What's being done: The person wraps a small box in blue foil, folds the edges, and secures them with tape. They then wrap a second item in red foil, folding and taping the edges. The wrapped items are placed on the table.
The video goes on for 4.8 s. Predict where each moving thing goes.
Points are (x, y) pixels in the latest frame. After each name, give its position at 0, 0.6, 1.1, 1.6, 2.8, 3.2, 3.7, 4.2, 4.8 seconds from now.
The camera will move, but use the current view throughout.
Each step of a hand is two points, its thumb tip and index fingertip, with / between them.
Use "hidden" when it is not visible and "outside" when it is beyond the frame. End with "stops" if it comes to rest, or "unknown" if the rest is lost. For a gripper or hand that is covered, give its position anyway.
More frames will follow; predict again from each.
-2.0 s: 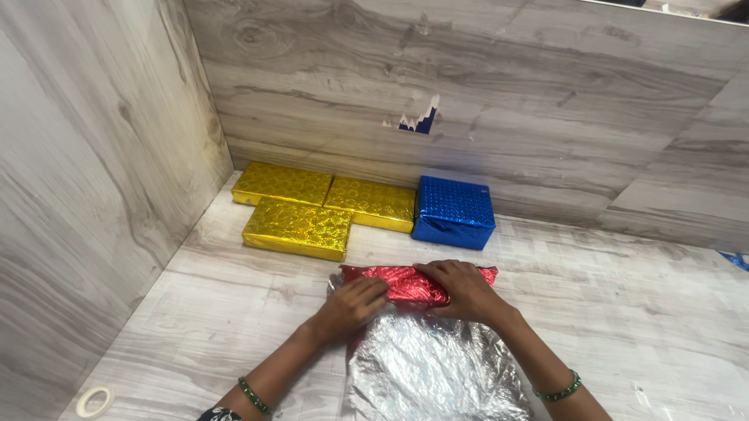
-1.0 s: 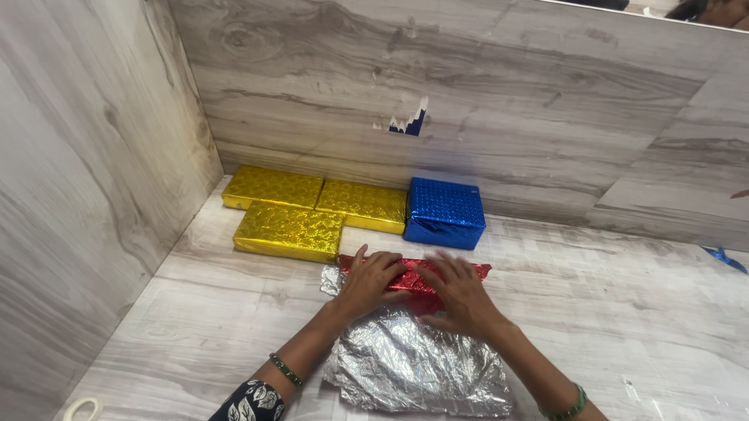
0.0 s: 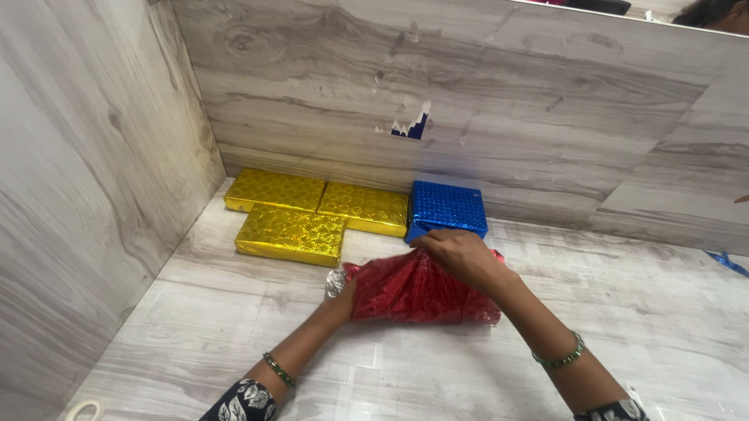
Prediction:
left hand: (407, 297)/(410, 273) (340, 279)/(338, 256) (422, 308)/(416, 262) (425, 308)/(417, 261) (394, 302)/(392, 260) (390, 286)/(401, 268) (404, 290)/(393, 267) (406, 280)/(390, 274) (411, 311)/(416, 270)
right hand: (426, 251)/(414, 241) (418, 270)/(427, 261) (465, 235)/(474, 240) (500, 289)/(503, 265) (444, 306)/(440, 255) (433, 269)/(441, 258) (431, 284)/(438, 277) (436, 305)/(441, 283) (441, 312)/(443, 306)

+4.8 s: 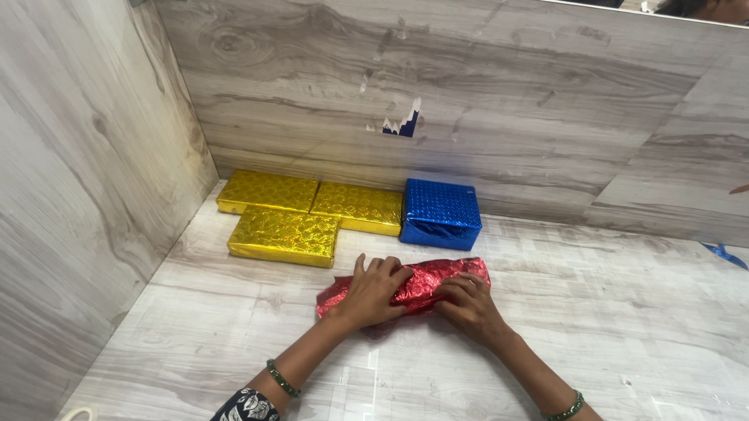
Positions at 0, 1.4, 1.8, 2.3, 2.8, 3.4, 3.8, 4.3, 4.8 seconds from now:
left hand: (404, 311)/(408, 270) (407, 317)/(400, 289) (417, 294)/(416, 263) (414, 294)/(416, 267) (414, 294)/(415, 265) (404, 296)/(408, 273) stops
right hand: (434, 311)/(436, 305) (431, 306)/(438, 300) (441, 300)/(444, 270) (471, 293)/(473, 285) (429, 306)/(434, 269) (422, 295)/(425, 272) (427, 288)/(427, 270) (501, 161)/(513, 129) (498, 143)/(509, 133)

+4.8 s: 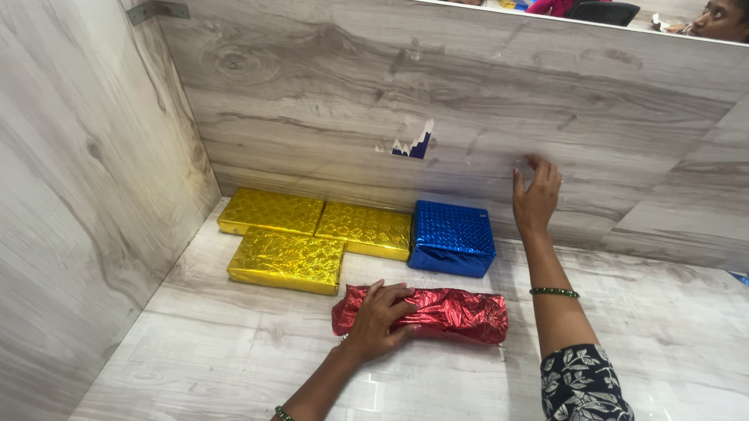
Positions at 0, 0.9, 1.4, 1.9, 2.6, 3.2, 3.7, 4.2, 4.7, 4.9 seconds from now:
piece of clear tape: hidden (556, 179) (572, 180) (514, 248) (433, 306) hidden hidden hidden hidden hidden
left hand: (413, 331)/(414, 311) (413, 332)/(414, 310) (413, 332)/(414, 310) (420, 305)/(415, 292) stops
right hand: (515, 171)/(527, 160) (546, 174)/(560, 172) (576, 176)/(574, 178) (524, 250)/(525, 250) (433, 333)/(435, 312) (439, 315)/(434, 281) (447, 306)/(445, 273) (520, 171)/(529, 165) (526, 170)/(530, 159) (521, 174)/(524, 165)

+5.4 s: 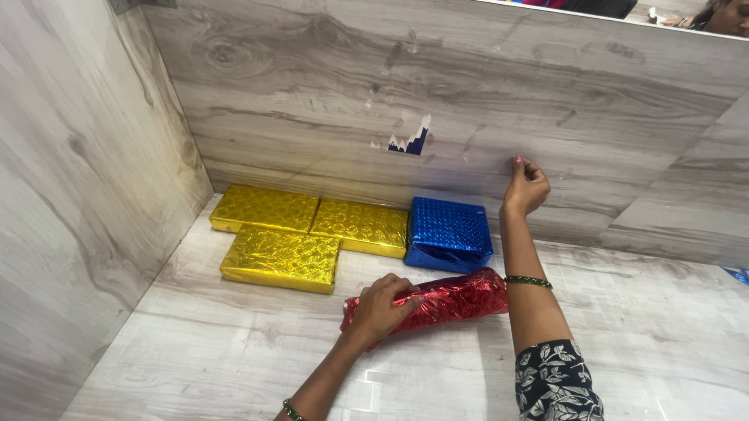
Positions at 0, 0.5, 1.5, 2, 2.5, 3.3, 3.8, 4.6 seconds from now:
piece of clear tape: (517, 159) (517, 166) (526, 165) (483, 221) (433, 308) (467, 294) (466, 280) (462, 283)
right hand: (515, 160)/(517, 164) (518, 164)/(520, 165) (522, 163)/(546, 159) (496, 213)/(500, 194) (445, 306)/(437, 273) (474, 295)/(464, 260) (468, 278)/(463, 253) (465, 286)/(453, 263)

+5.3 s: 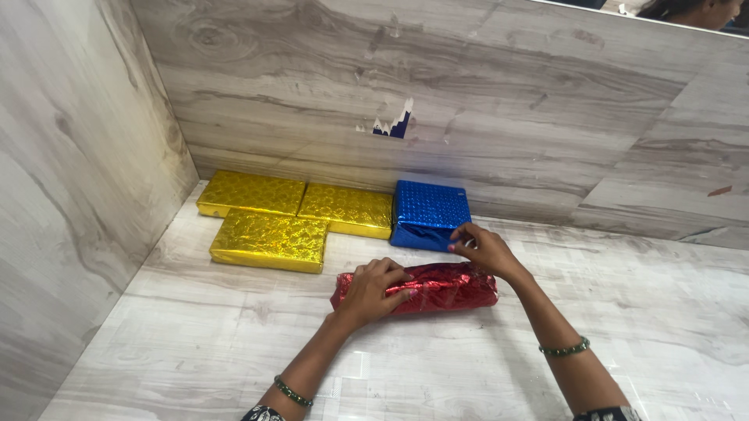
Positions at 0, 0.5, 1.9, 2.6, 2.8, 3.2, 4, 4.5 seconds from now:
box wrapped in red foil: (417, 289) (412, 293) (389, 296) (391, 282) (388, 280) (387, 282) stops
piece of clear tape: hidden hidden hidden (414, 132) (414, 132) (411, 137) (363, 294) (364, 296)
left hand: (413, 295)/(407, 279) (400, 298)/(391, 261) (372, 334)/(375, 316) (357, 323)/(363, 314) (355, 323)/(360, 313) (360, 324)/(356, 316) (357, 311)/(354, 300) (355, 311)/(354, 301)
right hand: (450, 249)/(455, 243) (451, 282)/(445, 269) (385, 323)/(377, 283) (414, 142)/(419, 129) (408, 139)/(415, 132) (405, 143)/(409, 142) (375, 321)/(363, 290) (369, 309)/(361, 279)

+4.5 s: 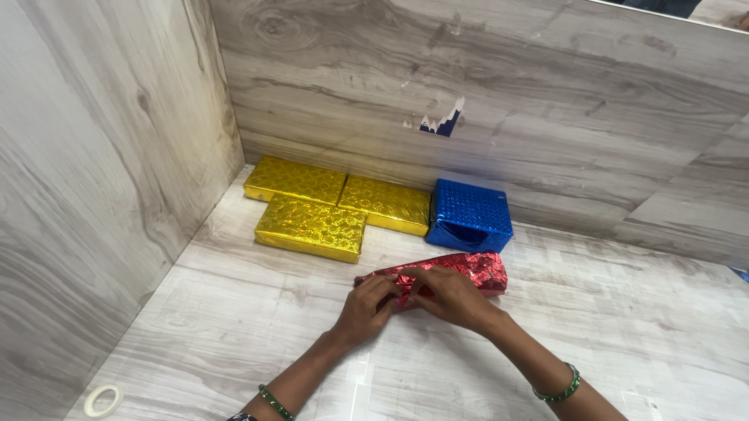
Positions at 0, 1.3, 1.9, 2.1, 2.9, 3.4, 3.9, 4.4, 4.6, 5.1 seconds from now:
box wrapped in red foil: (432, 282) (437, 285) (433, 330) (424, 313) (429, 295) (427, 291) (429, 288) stops
left hand: (397, 301)/(397, 292) (382, 281)/(377, 261) (409, 352)/(406, 338) (415, 341)/(402, 306) (415, 369)/(418, 358) (412, 372)/(412, 366) (399, 327)/(404, 320) (414, 361)/(423, 357) (412, 334)/(424, 318) (425, 335)/(441, 310)
right hand: (410, 301)/(404, 271) (484, 274)/(499, 257) (460, 290)/(480, 268) (442, 280)/(449, 263) (448, 353)/(443, 333) (437, 357)/(431, 337) (438, 354)/(434, 336) (438, 359)/(433, 346) (442, 357)/(438, 345) (444, 357)/(443, 341)

